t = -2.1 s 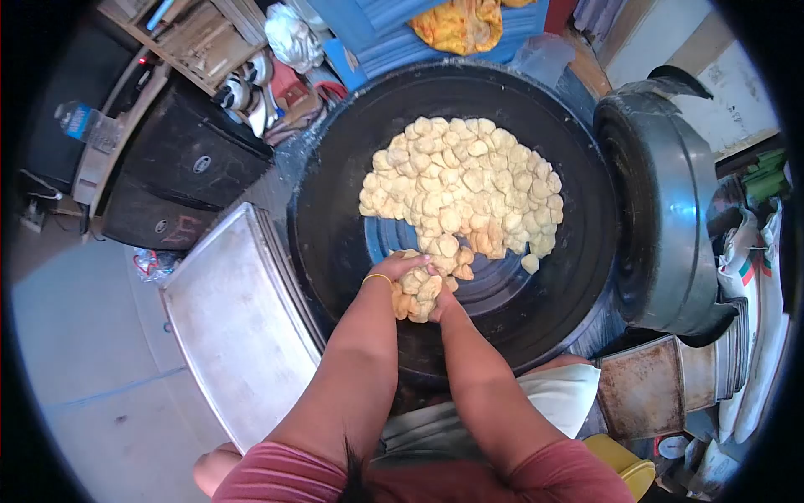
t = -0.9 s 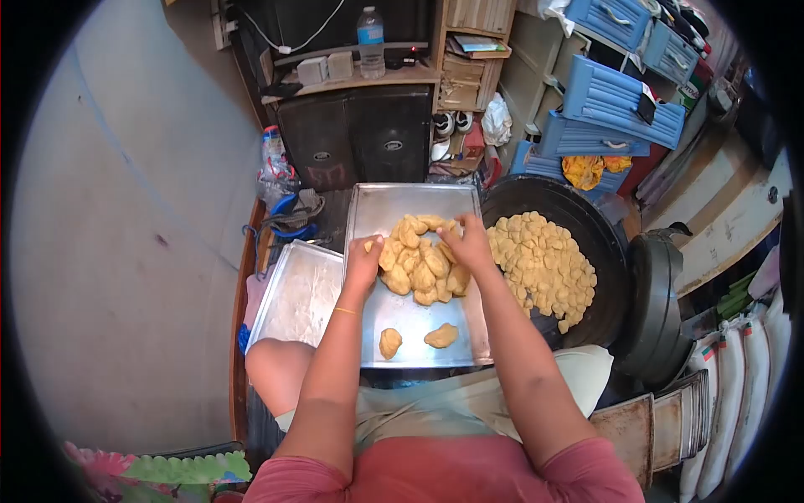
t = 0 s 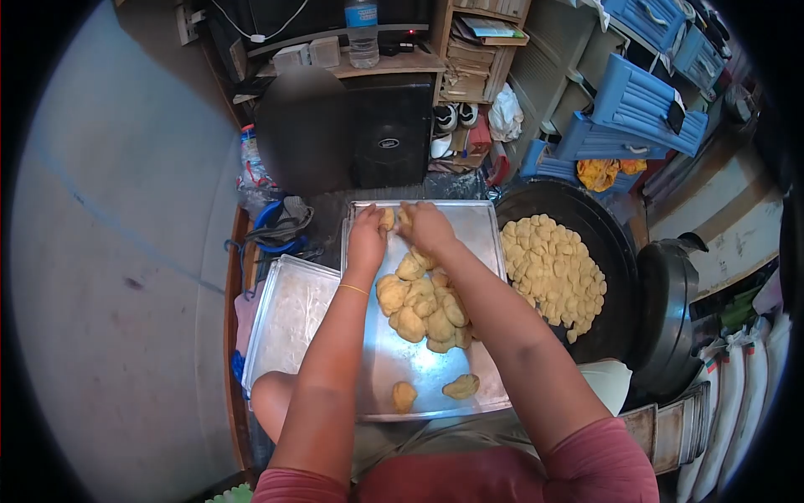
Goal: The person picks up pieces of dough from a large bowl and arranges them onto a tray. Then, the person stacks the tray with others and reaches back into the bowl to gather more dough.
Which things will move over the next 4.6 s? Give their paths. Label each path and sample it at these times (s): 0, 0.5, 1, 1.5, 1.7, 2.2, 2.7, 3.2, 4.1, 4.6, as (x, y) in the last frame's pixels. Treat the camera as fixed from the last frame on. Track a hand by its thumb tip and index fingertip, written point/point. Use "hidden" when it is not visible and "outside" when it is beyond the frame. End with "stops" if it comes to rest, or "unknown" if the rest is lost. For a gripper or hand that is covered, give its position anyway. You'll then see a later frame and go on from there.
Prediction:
yellow dough piece: hidden (411, 269) (411, 269) (397, 262) (383, 250) stops
yellow dough piece: hidden hidden hidden (455, 249) (409, 255) stops
yellow dough piece: hidden hidden hidden hidden hidden (421, 251) (451, 263) (445, 255) stops
left hand: (386, 228)/(381, 205) (413, 230)/(413, 212) (435, 231)/(438, 215) (403, 263)/(396, 253) (385, 252)/(378, 244) (396, 255)/(394, 241) (435, 259)/(441, 249) (433, 285)/(431, 277) (366, 282)/(364, 275) (372, 283)/(365, 272)
right hand: (397, 230)/(402, 201) (444, 211)/(444, 202) (458, 223)/(465, 207) (446, 252)/(454, 234) (408, 258)/(414, 245) (420, 265)/(429, 245) (452, 268)/(451, 257) (471, 247)/(477, 238) (425, 285)/(427, 268) (418, 301)/(413, 283)

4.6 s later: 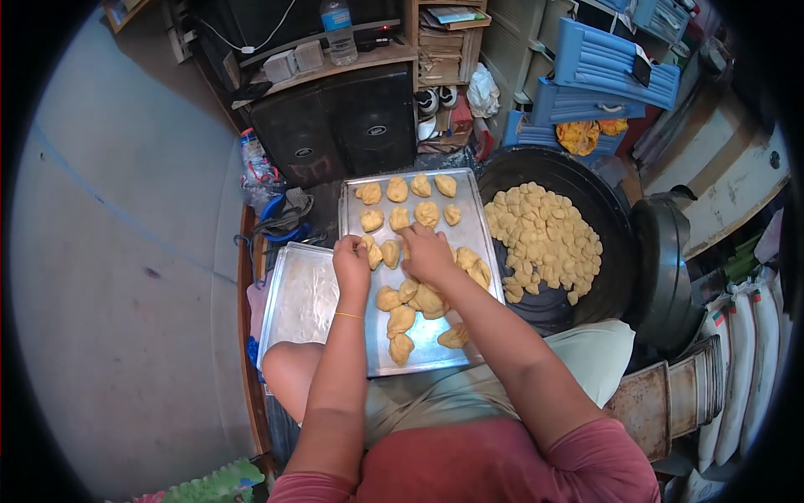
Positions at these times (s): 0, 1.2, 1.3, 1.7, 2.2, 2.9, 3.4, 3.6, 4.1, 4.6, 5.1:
yellow dough piece: (408, 249) (429, 247) stops
yellow dough piece: hidden hidden hidden hidden hidden hidden hidden (445, 277) (466, 275) stops
left hand: (364, 245)/(358, 236) (438, 279)/(439, 271) (438, 282)/(438, 275) (439, 295)/(440, 287) (429, 258)/(429, 249) (377, 225)/(371, 217) (406, 261)/(399, 252) (398, 310)/(396, 293) (381, 296)/(376, 282) (411, 284)/(405, 277) (438, 315)/(426, 303)
right hand: (406, 257)/(400, 241) (454, 258)/(455, 244) (457, 262)/(458, 242) (463, 276)/(465, 261) (448, 215)/(455, 201) (420, 257)/(413, 242) (432, 303)/(431, 282) (442, 287)/(440, 272) (462, 261)/(459, 255) (454, 298)/(460, 288) (461, 294)/(470, 268)

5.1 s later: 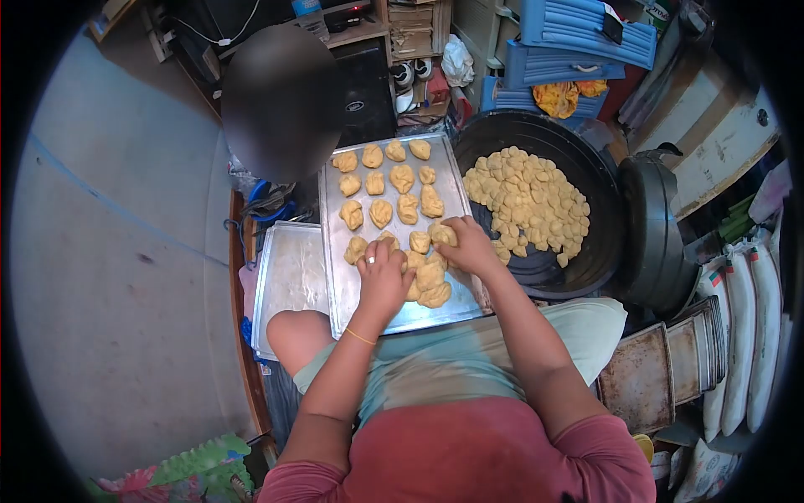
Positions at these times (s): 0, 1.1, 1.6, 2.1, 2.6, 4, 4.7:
clump of yellow dough pieces: (426, 277) (389, 262) (468, 259) (473, 266) (484, 272) hidden hidden
left hand: (414, 270)/(401, 259) (375, 275)/(373, 258) (345, 274)/(357, 263) (341, 273)/(334, 260) (419, 257)/(417, 251) (372, 283)/(362, 269) (405, 259)/(400, 247)
right hand: (437, 249)/(445, 224) (400, 279)/(403, 241) (476, 253)/(465, 228) (482, 260)/(466, 238) (496, 264)/(473, 249) (445, 245)/(441, 224) (447, 266)/(450, 240)

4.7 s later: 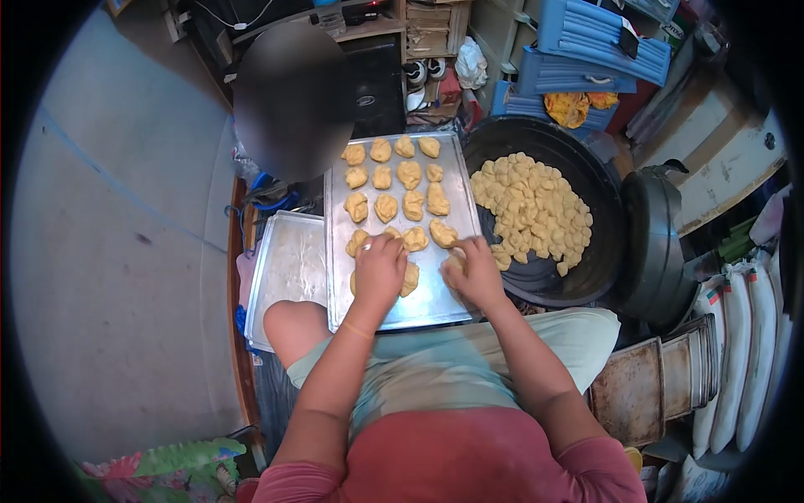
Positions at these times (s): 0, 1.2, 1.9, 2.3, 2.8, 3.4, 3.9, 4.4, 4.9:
yellow dough piece: (407, 279) hidden (420, 281) (427, 277) (419, 281) stops
yellow dough piece: (454, 263) (446, 271) (446, 271) (446, 271) (446, 275) (448, 278) stops
left hand: (408, 255)/(404, 243) (360, 297)/(357, 284) (421, 297)/(416, 279) (432, 294)/(429, 275) (422, 303)/(412, 272) (382, 297)/(362, 270) (367, 240)/(353, 221) (373, 203)/(353, 188) (304, 222)/(308, 211)
right hand: (451, 265)/(455, 239) (404, 299)/(390, 280) (429, 241)/(423, 234) (454, 233)/(454, 220) (446, 291)/(442, 275) (426, 293)/(421, 263) (443, 246)/(443, 232) unknown

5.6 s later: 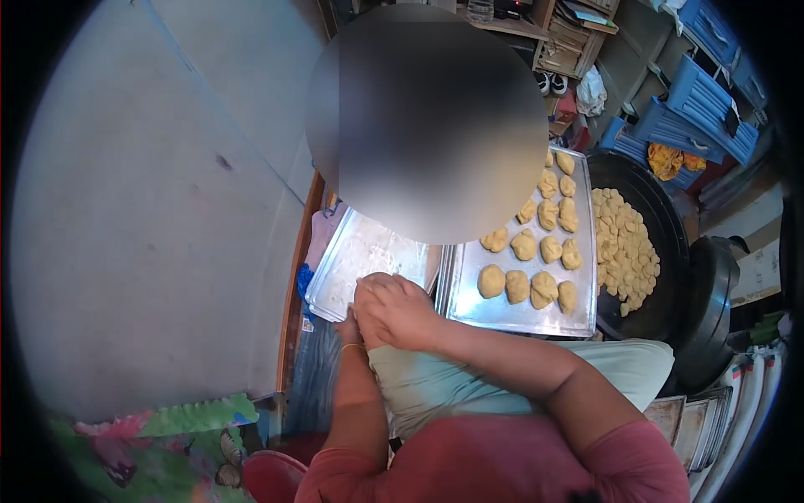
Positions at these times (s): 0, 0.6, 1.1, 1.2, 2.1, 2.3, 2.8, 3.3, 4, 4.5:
empty metal baking tray: (371, 264) (380, 256) (377, 259) (371, 266) (322, 176) (332, 158) (544, 221) (540, 234) (527, 225) (523, 222)
left hand: (353, 305)/(349, 301) (352, 326)/(336, 320) (344, 321)/(338, 323) (340, 314)/(341, 318) (256, 205)/(261, 221) (219, 274)/(233, 259) (448, 291)/(449, 300) (450, 306)/(440, 317) (518, 219)/(502, 183) (471, 208)/(457, 195)
right hand: (378, 327)/(364, 302) (384, 329)/(365, 308) (391, 324)/(375, 303) (392, 320)/(376, 299) (386, 293)/(383, 258) (419, 236)/(427, 226) (600, 258)/(599, 248) (590, 280)/(603, 263) (537, 213)/(555, 187) (591, 218)/(576, 226)

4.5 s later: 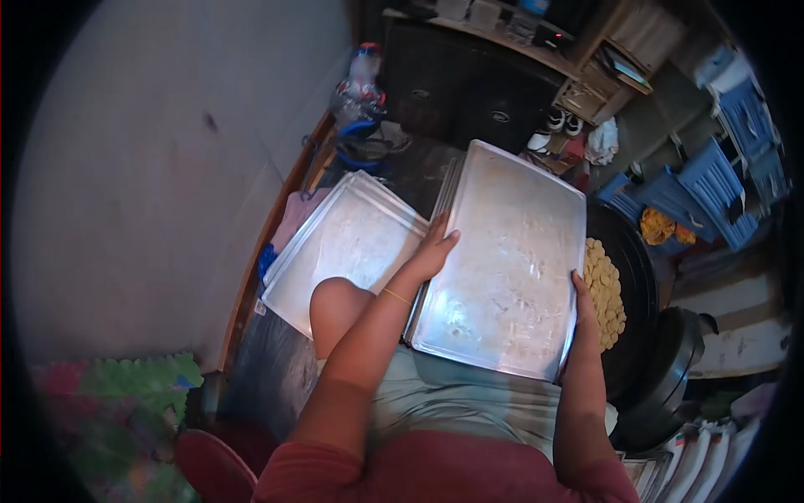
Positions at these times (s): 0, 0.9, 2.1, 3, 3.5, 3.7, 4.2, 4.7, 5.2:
left hand: (456, 232)/(444, 214) (438, 227)/(438, 220) (458, 221)/(454, 221) (446, 217)/(448, 205) (442, 222)/(444, 201) (509, 197)/(507, 169) (503, 228)/(494, 197) (505, 220)/(491, 190) (522, 224)/(512, 194)

